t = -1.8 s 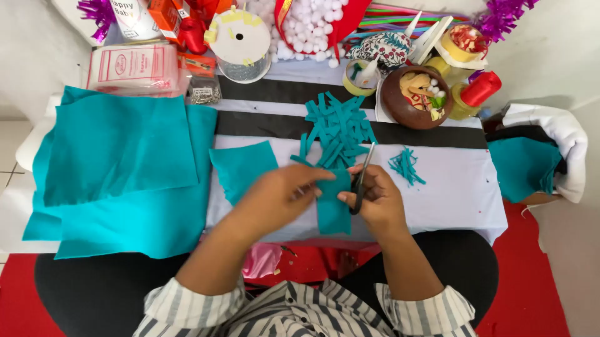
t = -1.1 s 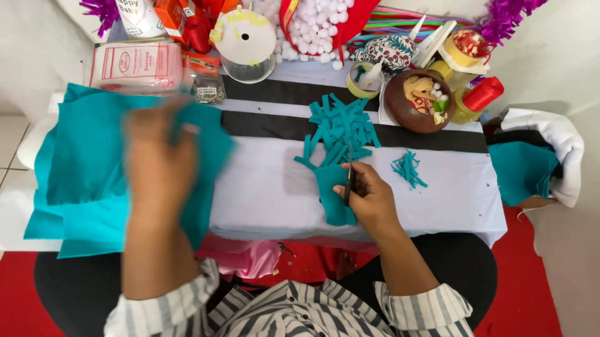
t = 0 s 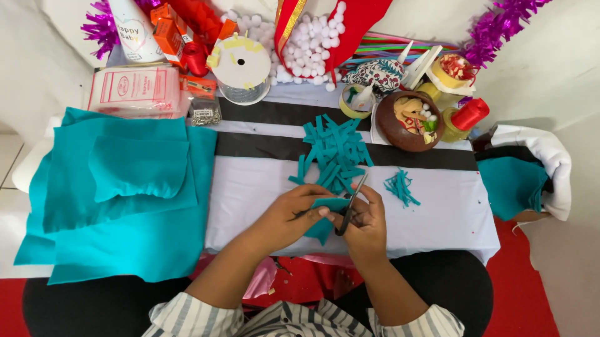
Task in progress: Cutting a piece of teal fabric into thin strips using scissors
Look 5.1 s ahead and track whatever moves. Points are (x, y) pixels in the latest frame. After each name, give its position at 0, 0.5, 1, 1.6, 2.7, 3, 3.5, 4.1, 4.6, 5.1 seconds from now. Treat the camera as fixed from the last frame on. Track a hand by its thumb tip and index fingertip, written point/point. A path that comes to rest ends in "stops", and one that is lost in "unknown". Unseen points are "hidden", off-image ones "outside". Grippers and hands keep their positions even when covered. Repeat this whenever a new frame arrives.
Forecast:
black-handled scissors: (352, 203) (352, 200) (356, 201) (347, 203) (357, 196) (348, 198) (356, 195) (343, 206) (338, 225) (340, 225)
small teal fabric rectangle: (325, 215) (322, 209) (324, 214) (317, 214) (312, 199) (308, 198) (313, 191) (305, 189) (304, 191) (307, 196)
left hand: (327, 209)/(335, 201) (326, 207)/(322, 218) (327, 209)/(314, 223) (329, 200)/(311, 223) (306, 185)/(319, 170) (299, 184)/(312, 164) (291, 181)/(299, 156) (306, 187)/(313, 174) (315, 195)/(314, 193) (318, 201)/(318, 200)
right hand: (328, 216)/(355, 186) (327, 214)/(350, 186) (332, 216)/(353, 192) (323, 218)/(345, 193) (329, 210)/(352, 188) (326, 213)/(347, 189) (333, 209)/(353, 187) (320, 227)/(341, 199) (329, 244)/(337, 219) (329, 242)/(335, 216)

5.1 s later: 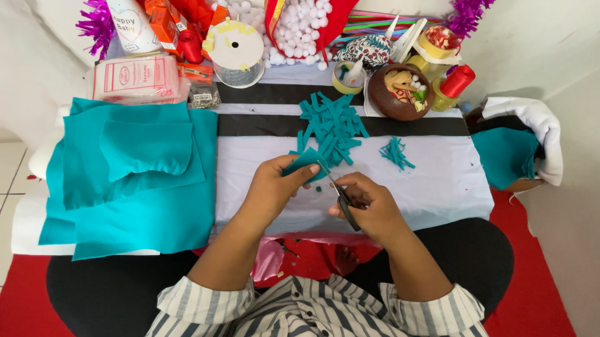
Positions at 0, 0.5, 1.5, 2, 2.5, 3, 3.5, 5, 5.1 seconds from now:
black-handled scissors: (339, 193) (339, 193) (337, 194) (338, 192) (338, 191) (337, 193) (333, 186) (363, 170) (365, 166)
small teal fabric rectangle: (307, 165) (305, 166) (308, 169) (315, 176) (314, 175) (316, 183) (317, 179) (327, 184) (325, 179)
left hand: (316, 168)/(317, 168) (315, 169)/(316, 168) (302, 160)/(307, 180) (313, 165)/(314, 188) (310, 162)/(312, 188) (317, 172)/(310, 194) (314, 171)/(313, 189) (315, 162)/(319, 143) (328, 173)/(320, 142)
right hand: (330, 210)/(334, 186) (330, 212)/(334, 187) (328, 212)/(332, 187) (329, 209)/(332, 173) (329, 208)/(332, 173) (327, 213)/(331, 167) (325, 202)/(329, 167) (339, 177)/(352, 166) (343, 170)/(355, 161)

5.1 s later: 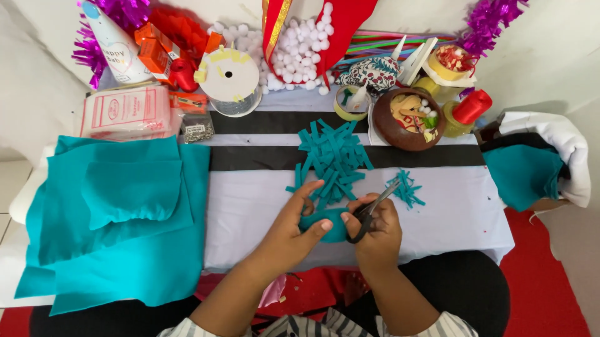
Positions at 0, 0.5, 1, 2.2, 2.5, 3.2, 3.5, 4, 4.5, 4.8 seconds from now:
black-handled scissors: (370, 210) (366, 208) (369, 200) (358, 203) (365, 204) (334, 211) (348, 193) (329, 195) (339, 202) (331, 207)
small teal fabric rectangle: (326, 225) (326, 224) (329, 221) (319, 215) (324, 217) (302, 188) (312, 132) (316, 147) (311, 164) (306, 189)
left hand: (328, 221)/(321, 183) (316, 205)/(321, 180) (319, 208)/(327, 188) (296, 211)/(318, 189) (319, 216)/(326, 196) (281, 180)/(287, 158) (303, 110)/(306, 105) (301, 125)/(310, 127) (320, 159)/(321, 150) (290, 181)/(302, 180)
right hand: (346, 213)/(360, 203) (341, 217)/(357, 203) (340, 209)/(358, 193) (337, 210)/(351, 193) (341, 210)/(357, 193) (319, 225)/(326, 207) (329, 191)/(332, 189) (311, 209)/(321, 194) (320, 219)/(326, 192) (319, 236)/(327, 189)

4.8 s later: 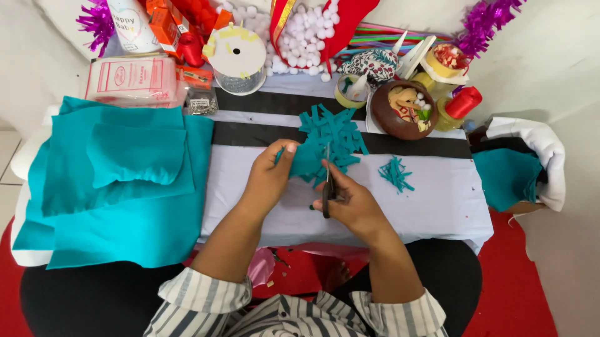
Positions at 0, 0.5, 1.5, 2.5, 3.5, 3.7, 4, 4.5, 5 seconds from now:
black-handled scissors: (327, 180) (335, 190) (326, 192) (332, 191) (332, 194) (341, 186) (357, 184) (377, 181) (364, 182)
small teal fabric rectangle: (306, 160) (300, 152) (305, 156) (316, 170) (312, 160) (318, 172) (324, 198) (333, 188) (328, 190)
left hand: (292, 151)/(302, 152) (291, 144)/(291, 125) (298, 144)/(300, 147) (315, 154)/(318, 150) (303, 148)/(306, 141) (318, 162)/(321, 150) (334, 182)/(341, 171) (329, 187)/(337, 158) (318, 182)/(339, 168)
right hand: (315, 205)/(325, 163) (325, 202)/(335, 176) (318, 205)/(325, 180) (321, 201)/(339, 173) (320, 205)/(334, 182) (321, 201)/(344, 175) (334, 197)/(357, 181) (354, 184)/(381, 175) (343, 188)/(369, 175)

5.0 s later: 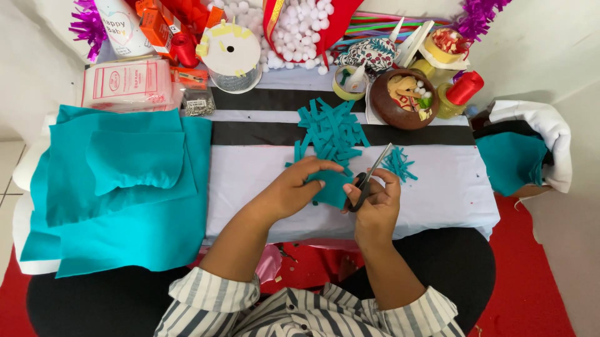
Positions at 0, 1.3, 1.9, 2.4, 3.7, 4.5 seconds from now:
black-handled scissors: (367, 178) (332, 185) stops
small teal fabric rectangle: (331, 188) (309, 152) stops
left hand: (320, 181)/(341, 166) (317, 161)/(314, 136) stops
right hand: (346, 185)/(372, 171) (320, 195)/(330, 179) stops

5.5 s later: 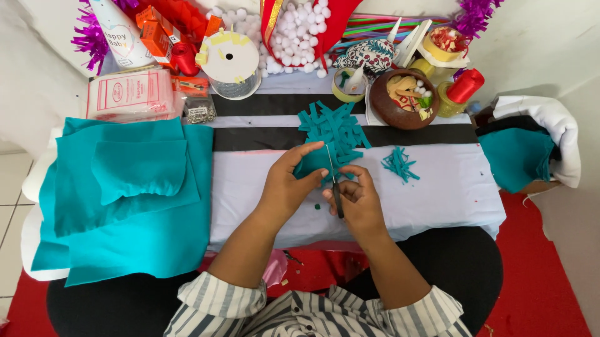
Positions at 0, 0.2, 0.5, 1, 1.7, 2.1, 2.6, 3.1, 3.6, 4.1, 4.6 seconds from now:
black-handled scissors: (335, 183) (334, 181) (335, 180) (344, 176) (340, 182) (341, 184) (347, 180) (328, 184) stops
small teal fabric rectangle: (315, 161) (314, 160) (314, 160) (307, 156) (313, 163) (303, 159) (314, 165) (301, 156) stops
left hand: (328, 172)/(325, 143) (326, 170)/(323, 141) (330, 172)/(325, 142) (310, 161)/(315, 140) (315, 167)/(324, 144) (305, 161)/(313, 139) (315, 168)/(325, 145) (307, 160)/(306, 137) (317, 164)/(311, 132) (312, 161)/(304, 127) (311, 162)/(303, 127)
right hand: (324, 191)/(339, 173) (323, 191)/(340, 171) (324, 190)/(341, 171) (332, 184)/(346, 166) (333, 190)/(338, 175) (335, 192)/(339, 178) (345, 188)/(346, 172) (319, 198)/(331, 175) stops

